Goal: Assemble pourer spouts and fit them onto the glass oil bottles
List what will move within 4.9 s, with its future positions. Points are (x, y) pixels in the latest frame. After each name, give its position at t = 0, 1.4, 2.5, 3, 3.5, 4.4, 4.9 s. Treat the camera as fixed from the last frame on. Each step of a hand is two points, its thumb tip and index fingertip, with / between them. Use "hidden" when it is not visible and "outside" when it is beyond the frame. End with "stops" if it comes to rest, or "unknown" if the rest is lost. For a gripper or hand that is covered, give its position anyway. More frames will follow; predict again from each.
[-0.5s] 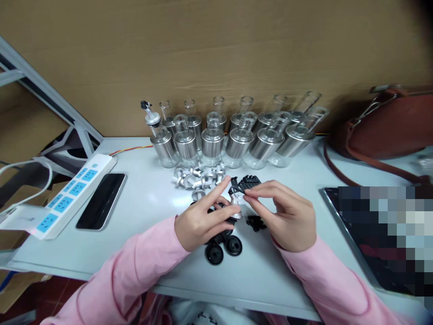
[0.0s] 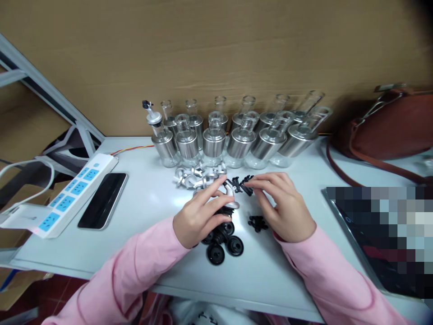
silver pourer spout with black stopper: (230, 199) (233, 204) (234, 206) (236, 211) (237, 213) (238, 218) (232, 218)
black flip lever: (246, 188) hidden hidden (242, 199) stops
left hand: (231, 218)/(233, 202) (232, 222)/(236, 206) (230, 222)/(236, 208) (232, 231)/(238, 212) (233, 233)/(239, 216) (229, 234)/(241, 219) (221, 231)/(236, 217)
right hand: (256, 189)/(242, 188) (241, 190)/(260, 166) (243, 184)/(249, 175) (245, 196)/(236, 207) (249, 203)/(229, 205) (252, 209)/(224, 207) (250, 209)/(218, 203)

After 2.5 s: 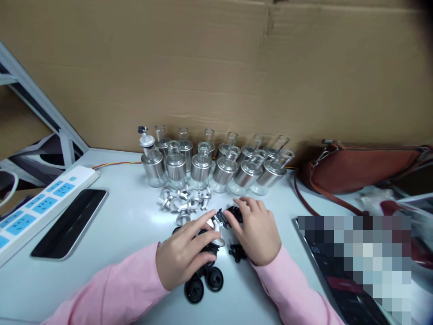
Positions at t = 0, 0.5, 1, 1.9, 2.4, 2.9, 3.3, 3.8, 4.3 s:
silver pourer spout with black stopper: (216, 235) (219, 241) (219, 244) (220, 249) (214, 249) (211, 251) (208, 252) (206, 253) (204, 252)
black flip lever: hidden (224, 229) (226, 232) (224, 229) (225, 229) (223, 238) (220, 239) (217, 241) (215, 239)
left hand: (212, 252)/(218, 237) (213, 263)/(220, 242) (214, 265)/(221, 247) (210, 266)/(222, 251) (203, 263)/(218, 248) (202, 261)/(214, 256) (202, 260)/(210, 253) (198, 261)/(209, 252) (199, 261)/(212, 242)
right hand: (227, 211)/(232, 201) (228, 227)/(219, 237) (231, 234)/(212, 234) (233, 241)/(207, 236) (231, 241)/(202, 231) (226, 246)/(205, 243) (226, 249)/(205, 245) (218, 258)/(200, 249) (214, 255)/(198, 250)

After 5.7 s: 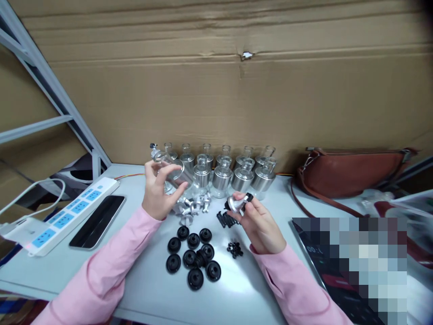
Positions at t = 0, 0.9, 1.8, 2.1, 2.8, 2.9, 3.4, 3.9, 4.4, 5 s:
silver pourer spout with black stopper: (236, 204) (226, 228) (233, 220) (236, 202) (235, 204) (230, 204) (221, 199) (221, 201) (220, 203) (220, 206)
black flip lever: (248, 199) (224, 227) (232, 209) (241, 193) (242, 196) (233, 193) (223, 186) (222, 189) (221, 192) (221, 194)
glass oil bottle with steel sleeve: (176, 172) (208, 233) (215, 255) (216, 256) (218, 261) (218, 261) (218, 256) (217, 257) stops
left hand: (186, 182)/(181, 169) (219, 290)/(198, 211) (217, 324)/(217, 236) outside/(222, 239) outside/(226, 240) outside/(226, 240) (219, 324)/(223, 236) outside/(225, 237) outside/(226, 238) outside/(224, 238)
right hand: (244, 203)/(237, 201) (233, 237)/(229, 244) (236, 214)/(230, 216) (242, 197)/(238, 195) (243, 200)/(243, 195) (240, 203)/(244, 191) (227, 224)/(225, 199) (228, 224)/(225, 200) (228, 221)/(224, 204) (228, 219)/(224, 208)

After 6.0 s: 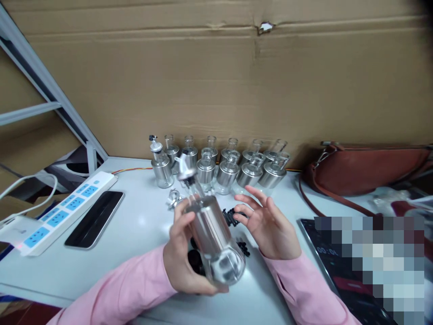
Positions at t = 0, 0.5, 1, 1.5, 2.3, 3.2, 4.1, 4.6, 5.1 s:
silver pourer spout with black stopper: (185, 169) (152, 130) (177, 132) (182, 143) (181, 148) stops
black flip lever: (180, 160) (142, 116) (176, 122) (182, 133) (180, 140) stops
glass oil bottle with steel sleeve: (211, 230) (172, 166) (183, 161) (186, 168) (184, 171) stops
silver pourer spout: hidden hidden hidden hidden hidden (191, 203) (215, 240) stops
left hand: (227, 290)/(194, 211) (188, 191)/(185, 171) (190, 187)/(192, 166) (186, 178)/(193, 171) (184, 204)/(188, 190) (186, 210)/(190, 210) (208, 236)/(211, 241) (208, 234)/(212, 235) (205, 236)/(211, 238)
right hand: (268, 196)/(249, 187) (268, 195)/(250, 193) (266, 195)/(251, 190) (268, 196)/(252, 192) (256, 200)/(247, 197) (252, 203)/(244, 200) (220, 233)/(218, 228) (222, 225)/(220, 223) (227, 219)/(223, 219)

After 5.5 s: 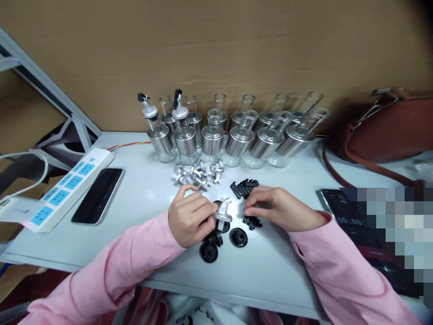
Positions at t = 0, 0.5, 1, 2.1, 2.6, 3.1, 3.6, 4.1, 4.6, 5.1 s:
silver pourer spout: (223, 213) (222, 211) (223, 213) (224, 215) (224, 214) (225, 217) (225, 218) (225, 219) (226, 221) (227, 224)
small black spout cap: hidden hidden (246, 206) (240, 197) (240, 200) (237, 202) (237, 202) (237, 203) (239, 207) (240, 210)
right hand: (242, 211)/(245, 213) (240, 214)/(241, 214) (243, 208)/(242, 205) (241, 197)/(239, 194) (237, 204)/(240, 197) (236, 206)/(239, 199) (236, 206)/(241, 204) (239, 201)/(225, 200) (239, 205)/(226, 208) (240, 207)/(227, 211)

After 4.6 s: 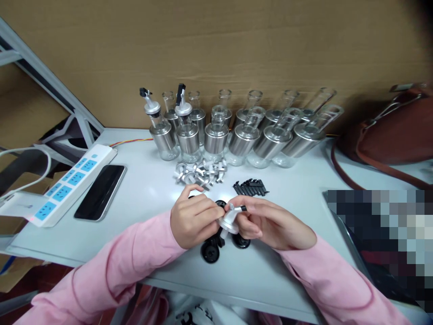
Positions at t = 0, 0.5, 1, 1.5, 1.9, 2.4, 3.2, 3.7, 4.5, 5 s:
silver pourer spout: (229, 222) (230, 225) (225, 210) (242, 203) (263, 252) (254, 270) (249, 220) (261, 209) (257, 203) (258, 202)
small black spout cap: (243, 209) (244, 212) (236, 196) (242, 217) (247, 236) (237, 248) (243, 196) (248, 188) (249, 183) (251, 183)
black ribbed rubber stopper: (219, 239) (219, 239) (219, 239) (217, 238) (218, 223) (214, 204) (220, 210) (226, 208) stops
black ribbed rubber stopper: (241, 239) (241, 239) (241, 239) (241, 239) (241, 239) (227, 247) (222, 253) stops
left hand: (216, 215)/(223, 218) (217, 216)/(222, 220) (214, 205)/(220, 208) (220, 242)/(230, 234) (220, 225)/(227, 224) (212, 206)/(219, 203) (214, 204)/(220, 203) (219, 214)/(226, 211) (216, 206)/(222, 204) (212, 205)/(222, 205)
right hand: (243, 206)/(229, 209) (244, 208)/(230, 212) (226, 222)/(231, 215) (247, 207)/(244, 205) (268, 256)/(262, 248) (257, 271)/(256, 267) (262, 219)/(247, 217) (272, 205)/(251, 208) (268, 202)/(251, 201) (270, 200)/(257, 201)

